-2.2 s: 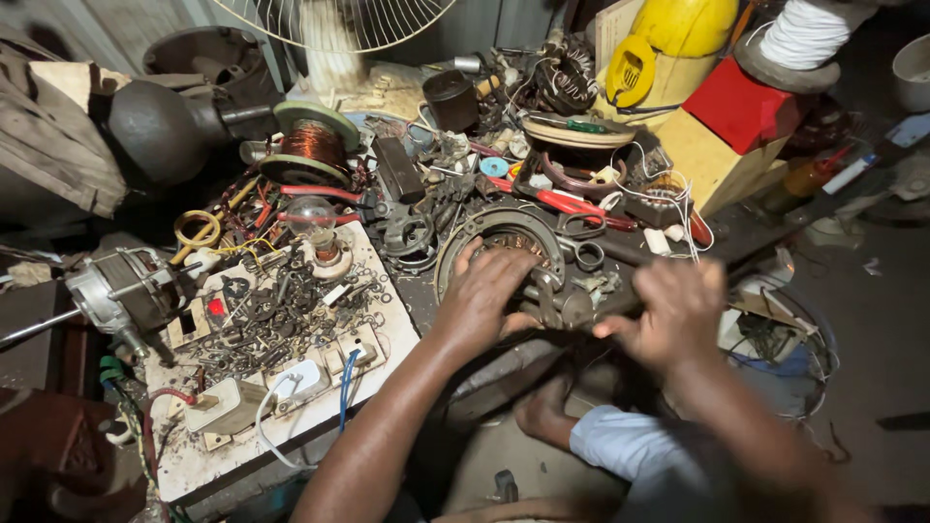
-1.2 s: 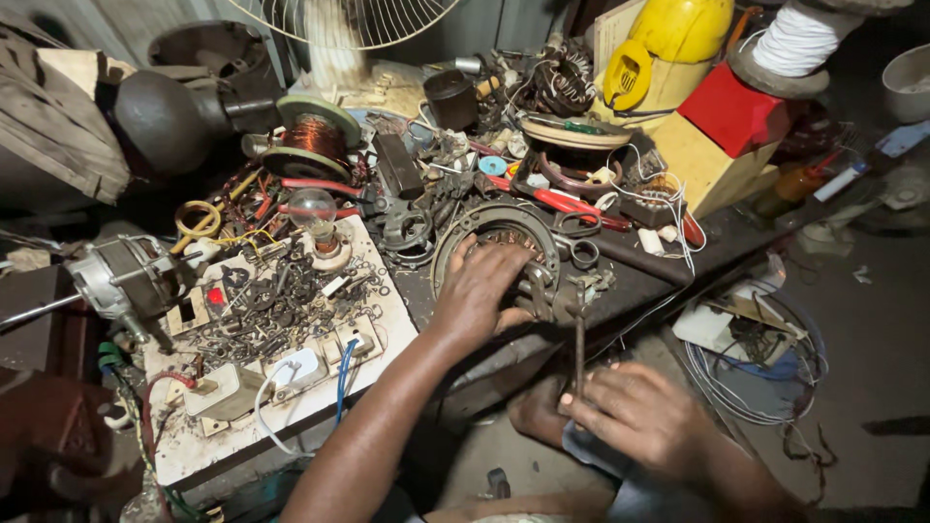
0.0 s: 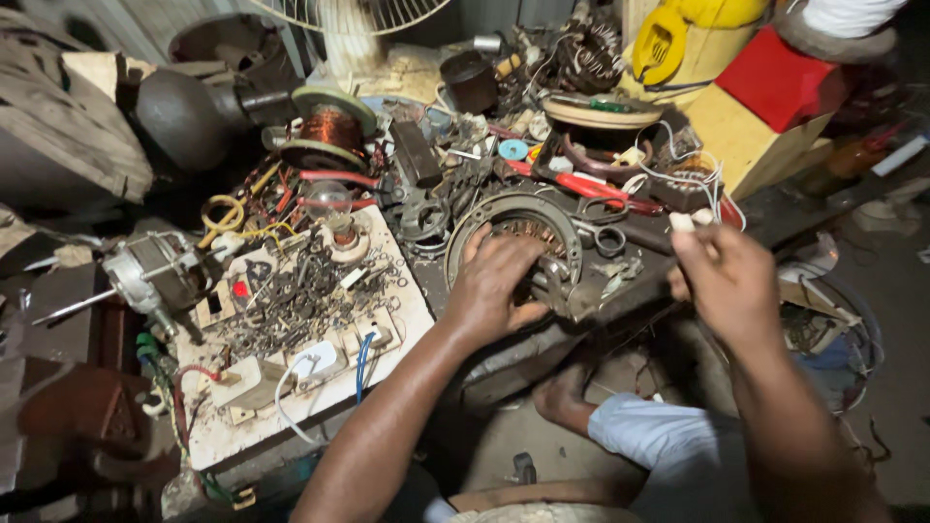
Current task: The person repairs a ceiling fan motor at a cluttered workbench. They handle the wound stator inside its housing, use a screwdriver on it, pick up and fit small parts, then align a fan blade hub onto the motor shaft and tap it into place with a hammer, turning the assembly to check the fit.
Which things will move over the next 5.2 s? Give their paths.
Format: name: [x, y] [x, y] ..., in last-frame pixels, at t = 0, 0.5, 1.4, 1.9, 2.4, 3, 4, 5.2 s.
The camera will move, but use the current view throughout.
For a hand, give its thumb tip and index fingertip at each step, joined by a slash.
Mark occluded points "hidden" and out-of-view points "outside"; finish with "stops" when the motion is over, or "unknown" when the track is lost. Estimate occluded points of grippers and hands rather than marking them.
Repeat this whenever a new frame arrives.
metal bearing puller with T-bar: [570, 292] [539, 291] [363, 259] [375, 343] [385, 341] [390, 341] [473, 322] hidden
left hand: [545, 309]/[543, 243] [533, 303]/[526, 238] [434, 274]/[396, 228] [407, 354]/[391, 322] [425, 362]/[405, 328] [440, 363]/[414, 328] [500, 336]/[485, 316] unknown
right hand: [682, 239]/[680, 246] [555, 449]/[560, 431] [558, 435]/[561, 418] [522, 301]/[540, 262] [515, 281]/[526, 243] [514, 284]/[522, 255] [518, 368]/[518, 342] unknown

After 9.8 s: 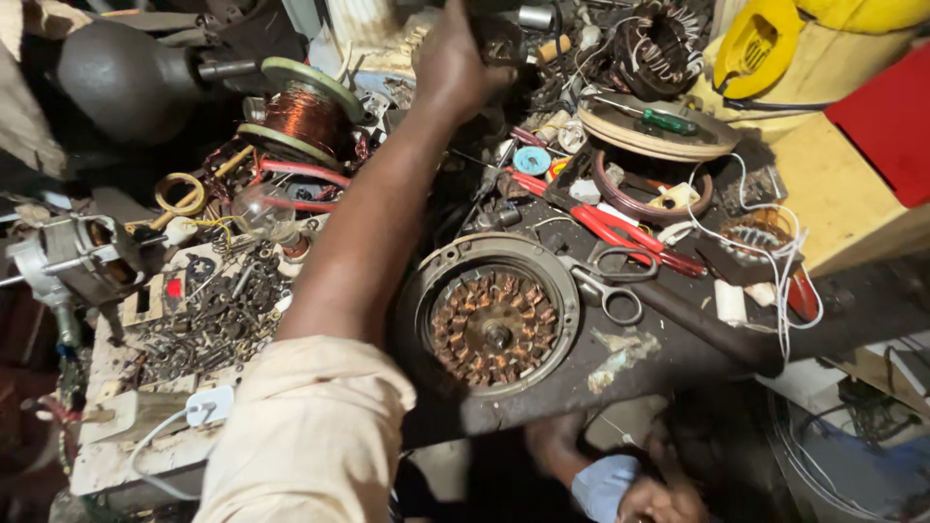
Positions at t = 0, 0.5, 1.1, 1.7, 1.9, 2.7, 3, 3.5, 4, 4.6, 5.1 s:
small steel ball bearing: outside outside outside outside outside outside [651, 450] [573, 404] [484, 353] [491, 350] [493, 346]
dark round grease cup: [496, 52] [590, 445] outside [476, 225] [461, 132] [454, 162] stops
left hand: [527, 69]/outside [577, 442]/[523, 387] outside [515, 300]/[391, 141] [502, 150]/[420, 37] [458, 401]/[399, 302] [468, 425]/[400, 335] [445, 412]/[392, 318] [447, 411]/[392, 319] [449, 407]/[395, 318] [449, 404]/[399, 316]
right hand: [628, 506]/[641, 400] outside/[677, 511] outside outside/[616, 500] outside/[603, 490] outside/[580, 479] [627, 461]/[688, 412] [628, 383]/[672, 349] [489, 374]/[495, 343] [493, 367]/[497, 336] [496, 362]/[502, 334]

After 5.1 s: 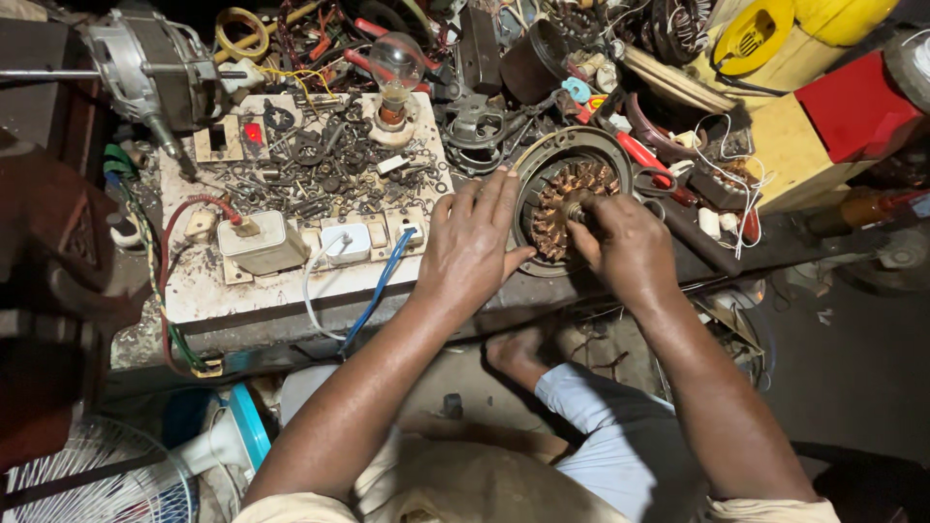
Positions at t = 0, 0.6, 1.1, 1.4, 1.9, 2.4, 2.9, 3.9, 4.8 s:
left hand: [530, 257]/[510, 173] [527, 256]/[509, 173] [530, 268]/[511, 171] [552, 272]/[562, 170] [559, 266]/[563, 172] [556, 269]/[563, 171] [557, 270]/[558, 170] [557, 267]/[553, 170] [560, 241]/[578, 191]
right hand: [572, 225]/[585, 201] [574, 228]/[582, 201] [567, 231]/[584, 206] [559, 225]/[581, 216] [565, 225]/[591, 216] [570, 230]/[584, 222] [566, 230]/[590, 205] [571, 234]/[581, 222] [592, 288]/[615, 259]

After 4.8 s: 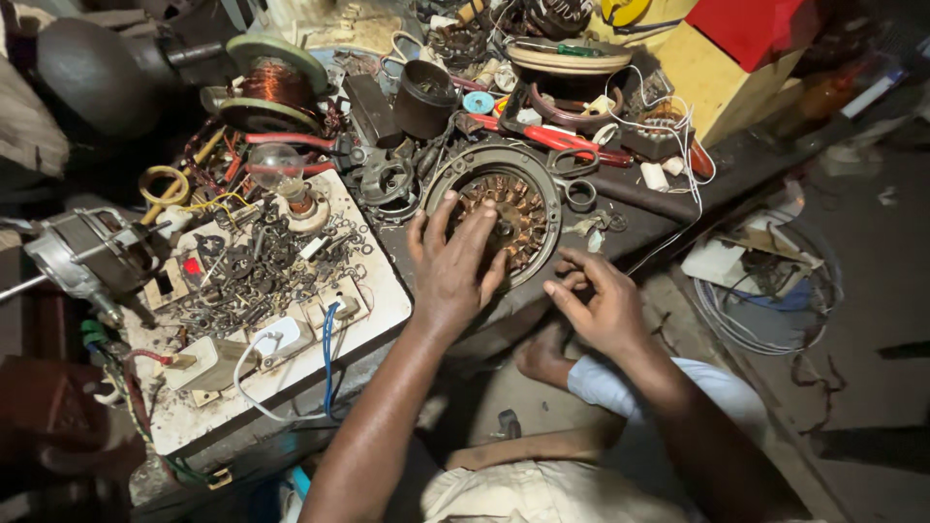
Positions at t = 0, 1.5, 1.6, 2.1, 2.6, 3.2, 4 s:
fan motor housing with copper-wound stator: [493, 215] [493, 214] [493, 215] [491, 208] [492, 215] [501, 217] [514, 233]
red-handled screwdriver: [610, 157] [610, 157] [610, 157] [610, 157] [610, 157] [620, 161] [632, 166]
left hand: [500, 254]/[488, 207] [499, 240]/[488, 208] [497, 240]/[488, 207] [498, 245]/[489, 213] [494, 252]/[491, 212] [466, 227]/[441, 191] [492, 239]/[474, 214]
right hand: [552, 285]/[564, 249] [514, 249]/[542, 214] [513, 249]/[540, 214] [506, 257]/[530, 210] [541, 261]/[553, 224] [602, 142]/[599, 137] [656, 178]/[661, 162]

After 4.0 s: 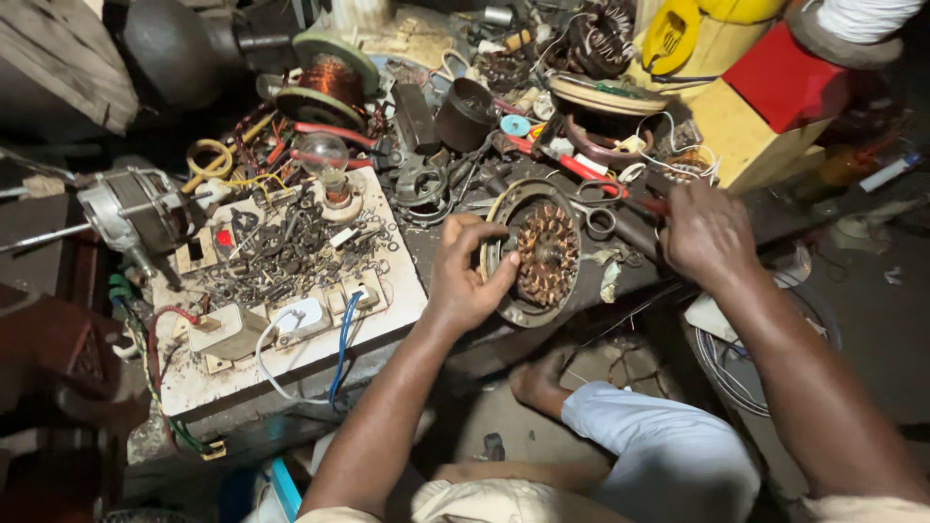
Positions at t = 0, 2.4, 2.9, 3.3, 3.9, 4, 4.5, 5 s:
fan motor housing with copper-wound stator: [532, 254] [526, 254] [530, 250] [532, 252] [516, 249] [515, 247] [515, 244] [521, 241]
red-handled screwdriver: [654, 206] [571, 323] [572, 323] [567, 313] [574, 316] [578, 313] [569, 303] [569, 300]
right hand: [676, 221]/[682, 207] [574, 355]/[577, 335] [577, 359]/[579, 340] [578, 347]/[568, 337] [593, 352]/[580, 338] [595, 349]/[583, 334] [587, 337]/[573, 327] [585, 328]/[567, 320]

